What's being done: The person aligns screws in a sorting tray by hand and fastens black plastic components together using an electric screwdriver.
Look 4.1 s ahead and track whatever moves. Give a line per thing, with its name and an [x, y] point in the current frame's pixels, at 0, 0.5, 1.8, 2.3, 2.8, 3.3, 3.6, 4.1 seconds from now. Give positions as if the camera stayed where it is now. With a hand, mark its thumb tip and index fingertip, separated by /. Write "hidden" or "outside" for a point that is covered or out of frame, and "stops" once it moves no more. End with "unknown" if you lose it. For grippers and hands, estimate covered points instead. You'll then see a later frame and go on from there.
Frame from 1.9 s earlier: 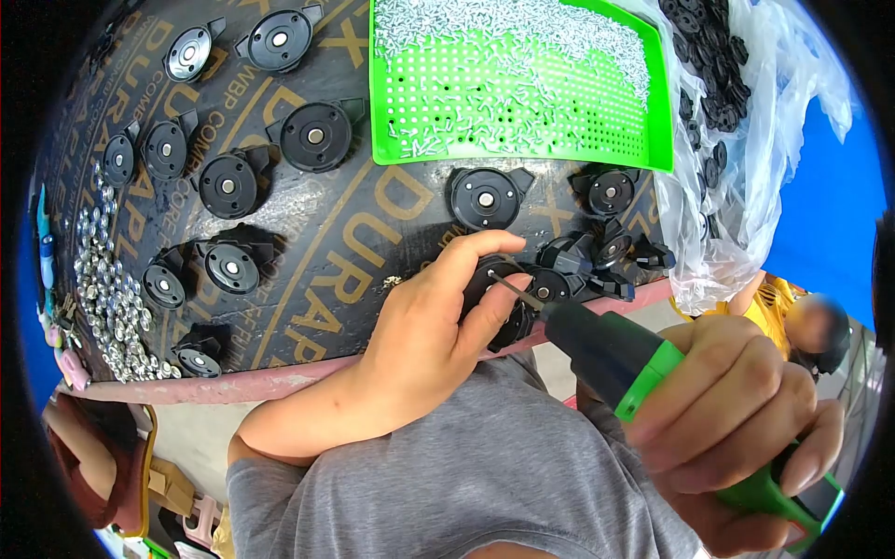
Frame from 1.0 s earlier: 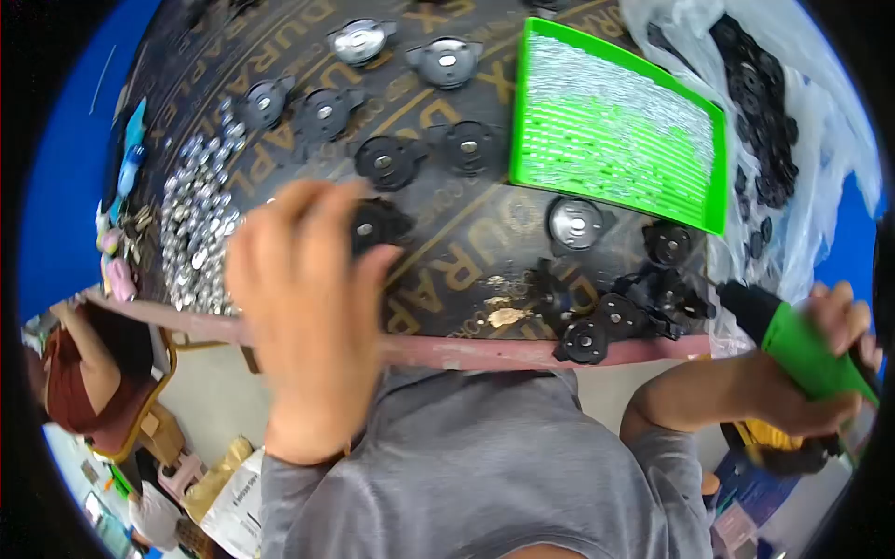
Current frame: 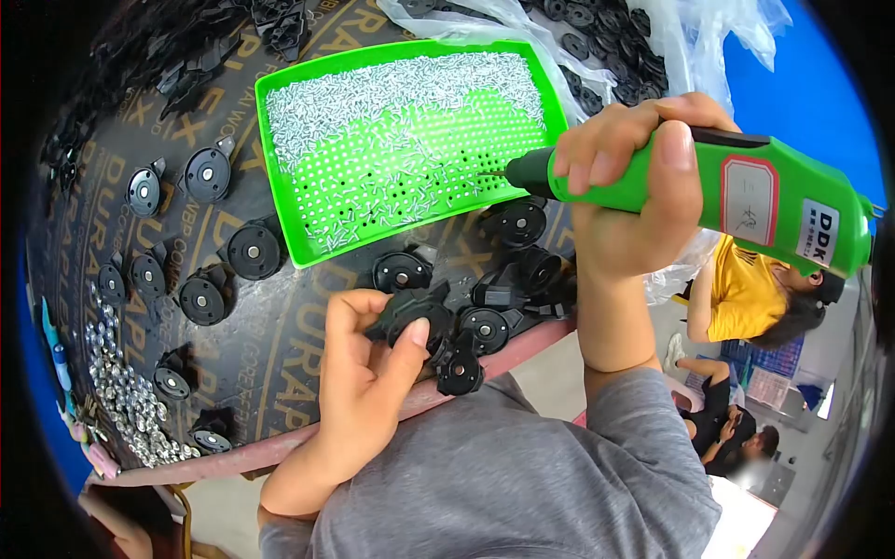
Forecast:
green and black electric screwdriver: [692, 182] [600, 436] [704, 300] [662, 168] [650, 357] [553, 430] [562, 435] [573, 424]
round black plastic component: [417, 320] [409, 321] [403, 330] [404, 329] [408, 323] [410, 329] [405, 329] [400, 343]
left hand: [423, 334]/[400, 304] [412, 328]/[404, 289] [407, 330]/[386, 281] [416, 332]/[420, 287] [414, 329]/[418, 289] [418, 332]/[422, 297] [415, 331]/[418, 296] [418, 344]/[430, 312]
right hand: [677, 138]/[664, 94] outside/[720, 507] [801, 357]/[811, 275] [674, 130]/[655, 84] [757, 475]/[786, 395] outside/[662, 509] outside/[669, 511] [658, 549]/[692, 486]

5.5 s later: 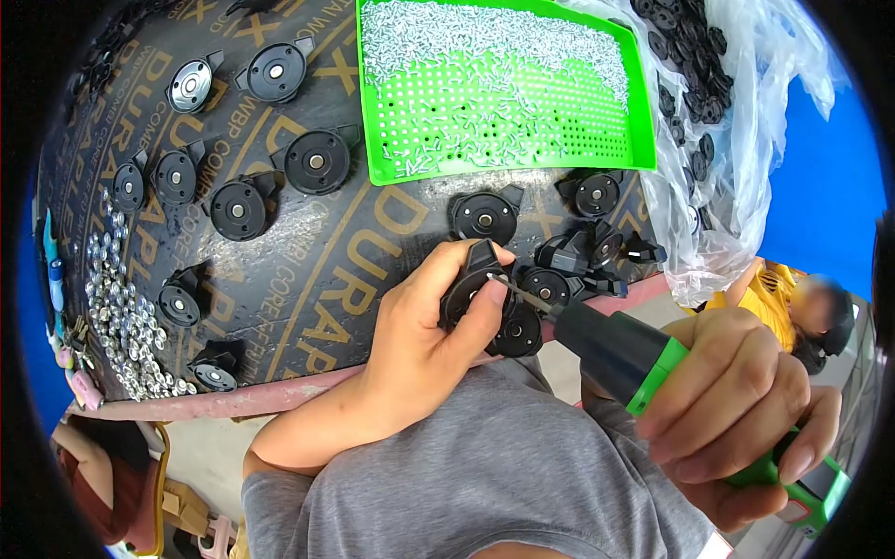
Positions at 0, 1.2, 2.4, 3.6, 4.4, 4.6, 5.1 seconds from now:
green and black electric screwdriver: [685, 401] [680, 395] [777, 168] [669, 388] [680, 411] [667, 417] [683, 405]
round black plastic component: [473, 291] [473, 289] [481, 296] [472, 271] [477, 285] [470, 287] [466, 288]
left hand: [497, 290]/[500, 259] [492, 289]/[496, 252] [490, 308]/[492, 257] [481, 283]/[482, 235] [486, 285]/[493, 242] [480, 284]/[490, 251] [477, 284]/[486, 254]
right hand: [733, 529]/[781, 462] [730, 523]/[780, 449] [793, 147]/[782, 108] [690, 532]/[762, 445] [698, 551]/[775, 481] outside/[757, 497] [707, 542]/[780, 475]

